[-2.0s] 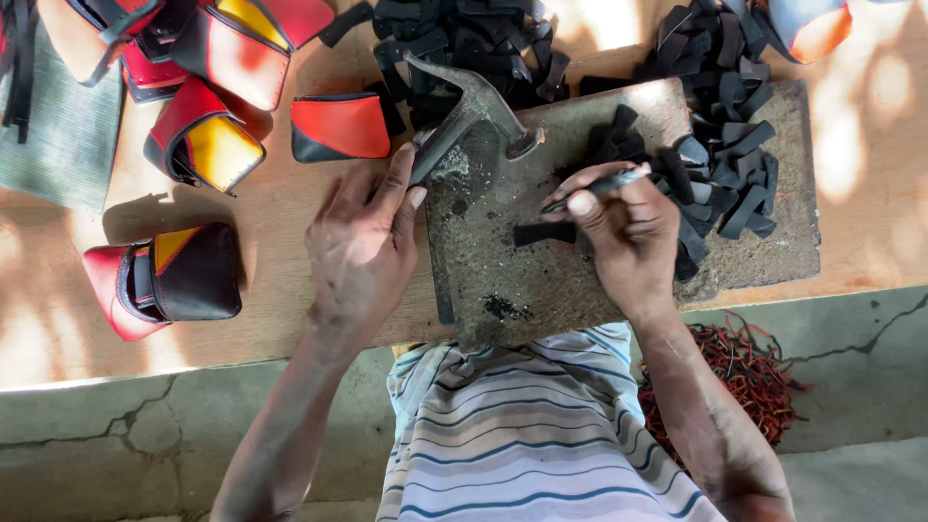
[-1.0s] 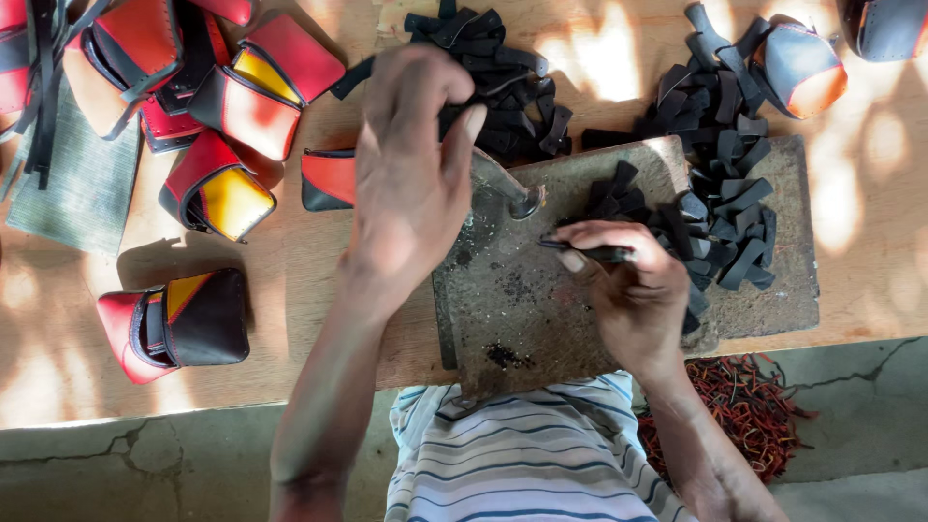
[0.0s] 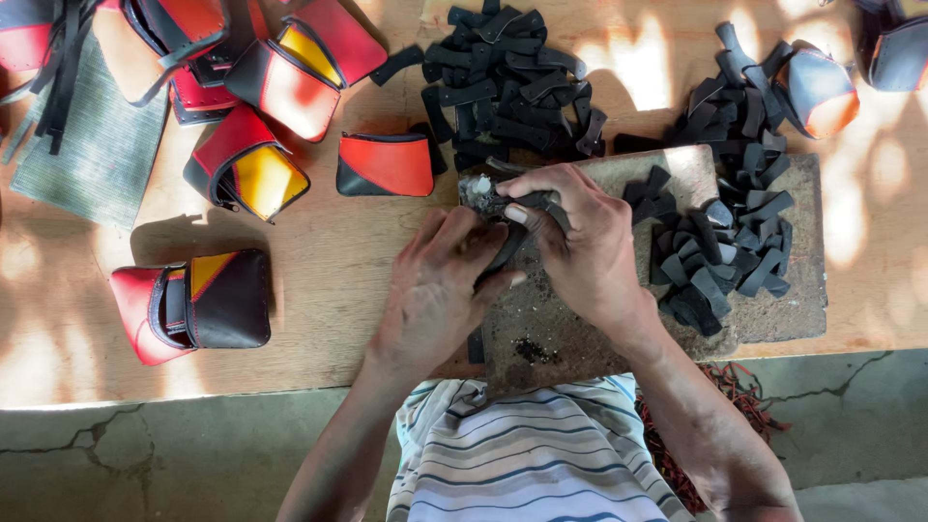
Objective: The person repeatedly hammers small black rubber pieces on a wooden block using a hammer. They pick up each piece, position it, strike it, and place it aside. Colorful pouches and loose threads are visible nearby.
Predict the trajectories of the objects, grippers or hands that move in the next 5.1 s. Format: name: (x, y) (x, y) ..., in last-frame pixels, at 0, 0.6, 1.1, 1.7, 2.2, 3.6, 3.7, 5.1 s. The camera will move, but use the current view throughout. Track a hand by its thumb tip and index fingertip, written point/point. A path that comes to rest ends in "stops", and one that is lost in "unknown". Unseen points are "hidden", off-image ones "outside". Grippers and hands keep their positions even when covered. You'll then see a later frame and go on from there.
metal hole punch: (528, 202) (532, 189) (712, 182) (802, 210) (636, 237) (593, 270) (591, 270) (573, 276)
small black rubber strip: hidden hidden hidden hidden (577, 282) (550, 284) (561, 281) (561, 281)
left hand: (515, 283)/(504, 236) (504, 291)/(504, 244) (630, 235)/(633, 224) (629, 213)/(642, 191) (578, 301)/(586, 270) (540, 304)/(512, 230) (530, 304)/(506, 233) (466, 269)/(449, 248)
right hand: (518, 207)/(516, 187) (509, 194)/(522, 183) (694, 178)/(708, 175) (799, 212)/(786, 211) (617, 231)/(634, 216) (573, 276)/(579, 263) (573, 273)/(577, 261) (593, 293)/(565, 271)

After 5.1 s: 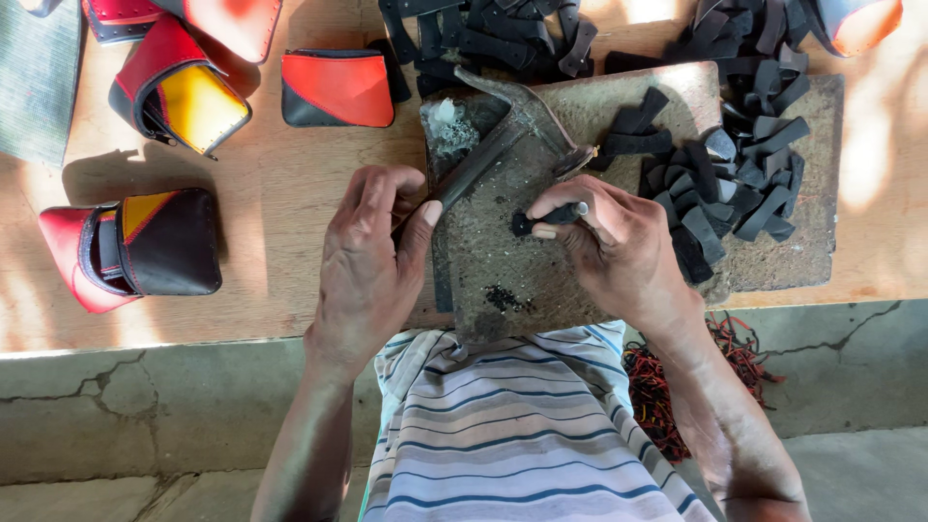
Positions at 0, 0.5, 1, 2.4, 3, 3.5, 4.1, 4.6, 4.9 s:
claw hammer: (465, 171) (468, 162) (455, 186) (446, 141) (457, 143) stops
metal hole punch: (558, 215) (558, 217) hidden (645, 175) (646, 185) (659, 161) (693, 169) (602, 189) (589, 190)
small black rubber strip: (531, 223) (531, 223) (531, 223) (531, 223) (531, 223) (531, 223) (570, 198) (534, 203) (537, 206)
left hand: (436, 205)/(417, 180) (462, 182)/(433, 201) (410, 251)/(390, 175) (493, 272)/(418, 149) (525, 384)/(516, 222) (532, 307)/(523, 229) (569, 180)/(555, 172) (538, 225)/(531, 115) (531, 253)/(530, 212)
right hand: (580, 234)/(549, 207) (580, 232)/(548, 204) (555, 220)/(542, 214) (608, 186)/(610, 179) (613, 173)/(632, 168) (630, 157)/(634, 156) (674, 167)/(674, 160) (573, 196)/(575, 186) (559, 199)/(561, 185)

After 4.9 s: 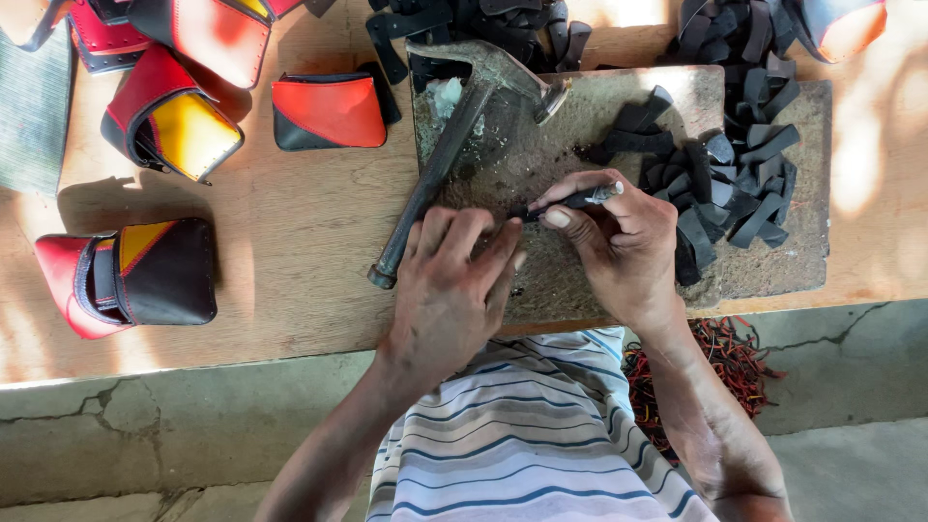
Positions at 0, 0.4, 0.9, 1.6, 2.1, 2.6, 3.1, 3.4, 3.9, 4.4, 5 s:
claw hammer: (441, 157) (441, 157) (441, 157) (452, 153) (445, 153) (432, 123) (469, 203) (420, 98) (421, 68) (469, 138) (462, 146)
metal hole punch: (577, 200) (571, 202) (557, 204) (573, 186) (546, 202) (556, 204) (559, 199) (560, 202) (554, 199) (611, 158) (658, 206)
small black rubber strip: (526, 216) (525, 215) (527, 215) (527, 215) (527, 215) (527, 215) (527, 215) (527, 215) (527, 215) (527, 215) (561, 173)
left hand: (523, 263)/(520, 222) (513, 276)/(518, 230) (504, 281)/(513, 237) (459, 195)/(423, 166) (453, 187)/(422, 184) (425, 180)/(409, 170) (352, 259)/(449, 180) (281, 158)/outside (379, 177)/(354, 88) (469, 186)/(457, 150) (543, 161)/(546, 159)
right hand: (547, 209)/(549, 196) (540, 212)/(545, 197) (564, 213)/(557, 183) (545, 201)/(545, 193) (554, 210)/(539, 207) (557, 220)/(550, 212) (542, 209)/(547, 187) (544, 214)/(555, 194) (540, 211)/(547, 186) (581, 174)/(577, 163) (621, 214)/(626, 202)

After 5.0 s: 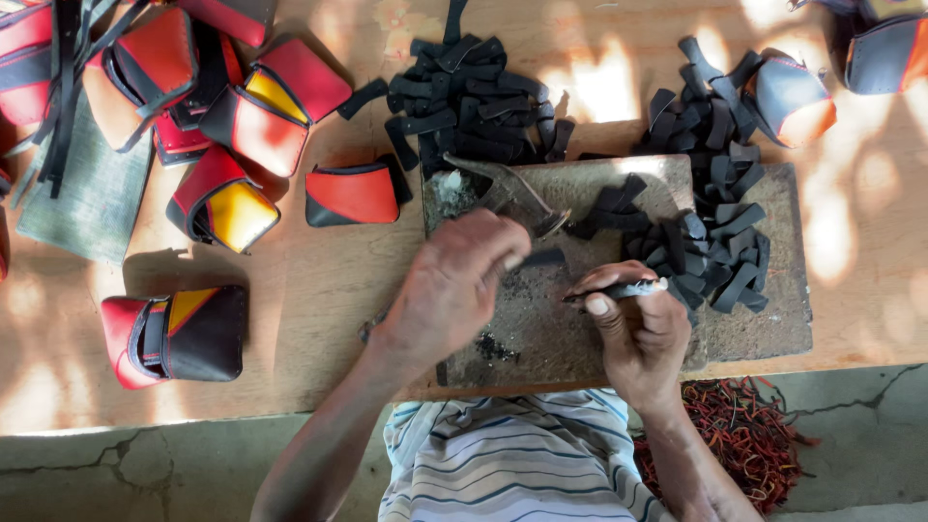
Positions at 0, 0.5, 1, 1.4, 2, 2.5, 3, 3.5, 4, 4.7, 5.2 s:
claw hammer: (461, 232) (461, 232) (461, 232) (461, 232) (461, 232) (438, 246) (437, 245) (436, 249) (446, 234) (427, 309) (399, 310)
metal hole punch: (621, 290) (647, 297) (674, 288) (589, 271) (542, 272) (535, 278) (538, 275) (527, 274) (523, 278) stops
small black rubber strip: (538, 260) (537, 63) stops
small black rubber strip: hidden hidden (570, 273) (523, 291) (501, 289) stops
left hand: (516, 254)/(516, 253) (602, 229)/(611, 216) (530, 288)/(550, 266) (510, 309)/(510, 248) (458, 301)/(450, 249) (406, 286)/(399, 245) (408, 286)/(402, 246) (407, 286)/(395, 247) (439, 267)/(412, 270) (351, 336)/(408, 280) (337, 325)/(359, 274)
right hand: (589, 297)/(594, 287) (614, 294)/(624, 285) (650, 286)/(656, 269) (569, 275)/(574, 265) (519, 284)/(520, 272) (511, 286)/(516, 275) (516, 284)/(513, 273) (537, 291)/(507, 281) (518, 288)/(505, 279) (523, 288)/(501, 281) (531, 288)/(513, 284)

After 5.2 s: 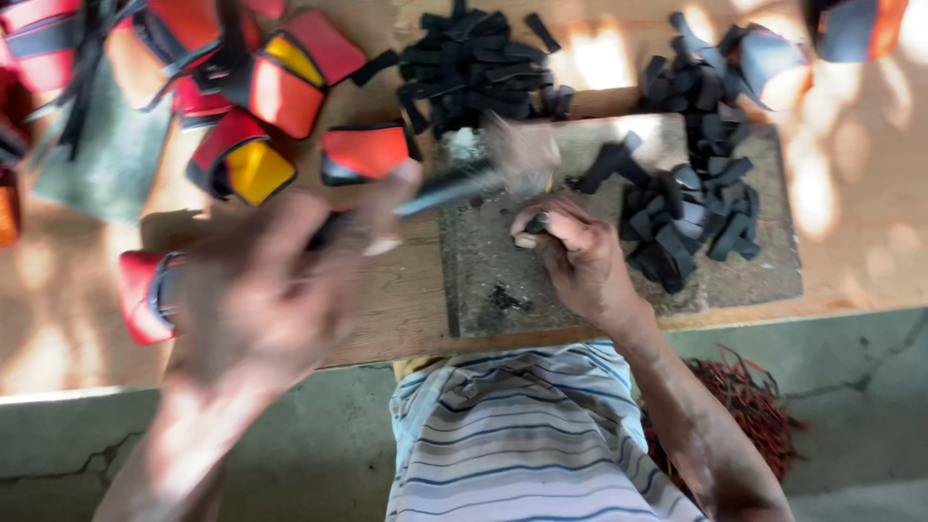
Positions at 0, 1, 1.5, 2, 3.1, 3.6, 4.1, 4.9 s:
claw hammer: (435, 193) (487, 157) (466, 171) stops
metal hole punch: (536, 223) (594, 187) (606, 196) (635, 189) (631, 179) (574, 202) (550, 206) (537, 211)
small black rubber strip: (515, 224) (515, 224) (533, 224) (521, 194) (533, 228) (525, 225) (517, 228) (517, 228)
left hand: (375, 210)/(402, 149) (468, 194)/(484, 161) (512, 220)/(519, 197) (520, 187)/(516, 180) (535, 241)/(528, 197) (523, 240)/(519, 167) (479, 238)/(476, 178) (423, 195)/(420, 169)
right hand: (543, 229)/(527, 221) (568, 198)/(571, 191) (582, 207)/(584, 200) (612, 193)/(613, 192) (607, 183)/(615, 180) (552, 210)/(557, 195) (526, 217)/(525, 203) (532, 217)/(525, 194)

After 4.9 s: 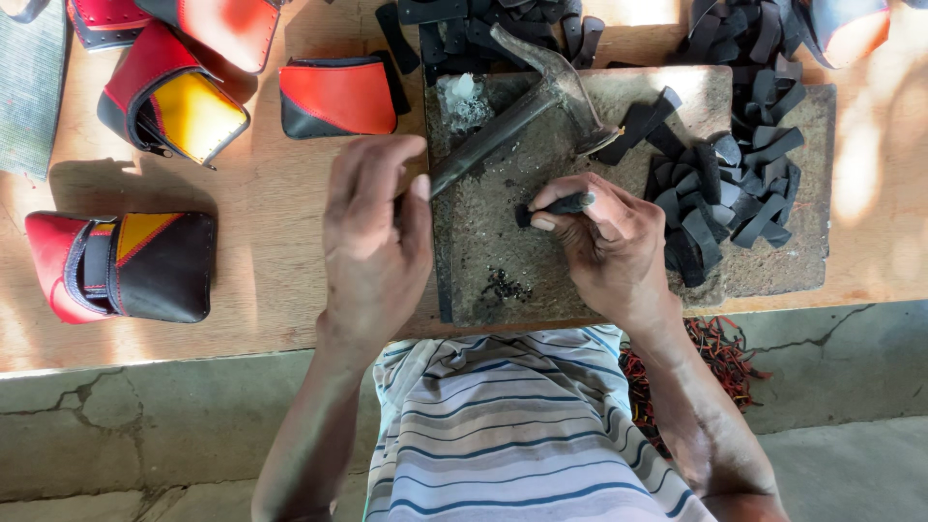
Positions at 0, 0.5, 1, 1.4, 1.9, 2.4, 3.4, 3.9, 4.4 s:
claw hammer: (473, 148) (440, 113) (476, 181) (466, 146) (464, 92) (477, 152) stops
metal hole punch: (566, 204) (560, 211) (561, 208) (565, 204) (581, 185) (603, 187) (645, 202) (638, 203) (658, 210)
small black rubber strip: (528, 215) (528, 215) (528, 215) (528, 215) (528, 215) (547, 221) (552, 216) (548, 212) (539, 131)
left hand: (424, 172)/(424, 142) (400, 164)/(392, 128) (370, 216)/(431, 164) (359, 177)/(451, 56) (438, 155)/(439, 83) (520, 243)/(523, 197) (533, 238)/(535, 199) (529, 200)/(539, 187) (513, 133)/(520, 114)
right hand: (556, 207)/(555, 186) (562, 220)/(548, 211) (551, 219)/(548, 210) (564, 218)/(563, 195) (547, 207)/(549, 205) (562, 198)/(572, 188) (603, 208)/(612, 196) (600, 214)/(604, 198) (615, 208)/(627, 206)

